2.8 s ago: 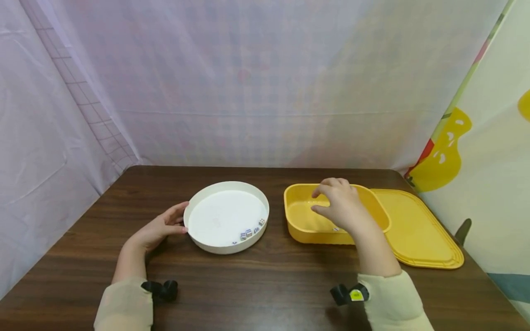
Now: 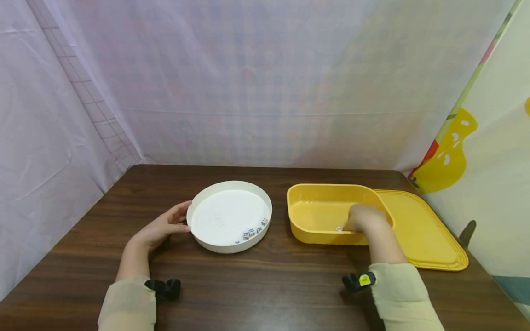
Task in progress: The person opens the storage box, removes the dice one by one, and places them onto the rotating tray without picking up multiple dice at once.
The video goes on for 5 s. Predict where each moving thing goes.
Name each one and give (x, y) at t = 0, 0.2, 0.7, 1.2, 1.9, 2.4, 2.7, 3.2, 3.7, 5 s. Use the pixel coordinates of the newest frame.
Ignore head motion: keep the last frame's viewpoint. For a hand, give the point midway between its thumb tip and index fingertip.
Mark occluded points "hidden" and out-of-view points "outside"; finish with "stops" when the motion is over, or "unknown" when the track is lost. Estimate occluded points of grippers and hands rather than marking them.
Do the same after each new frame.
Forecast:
small white die: (340, 229) (340, 229) hidden hidden (333, 211) (323, 204) (316, 203) (302, 207) (282, 210) (257, 217)
right hand: (353, 227) (349, 227) (346, 227) (343, 224) (338, 212) (330, 206) (323, 205) (310, 207) (291, 213) (265, 218)

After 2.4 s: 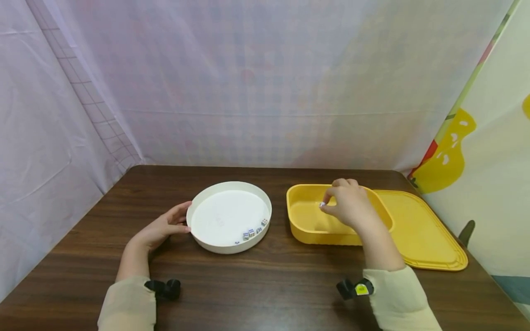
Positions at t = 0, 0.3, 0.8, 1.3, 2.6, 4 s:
small white die: (322, 204) (316, 203) (302, 207) (282, 211) (256, 217) (252, 225)
right hand: (329, 206) (322, 205) (309, 207) (290, 213) (265, 218) (260, 218)

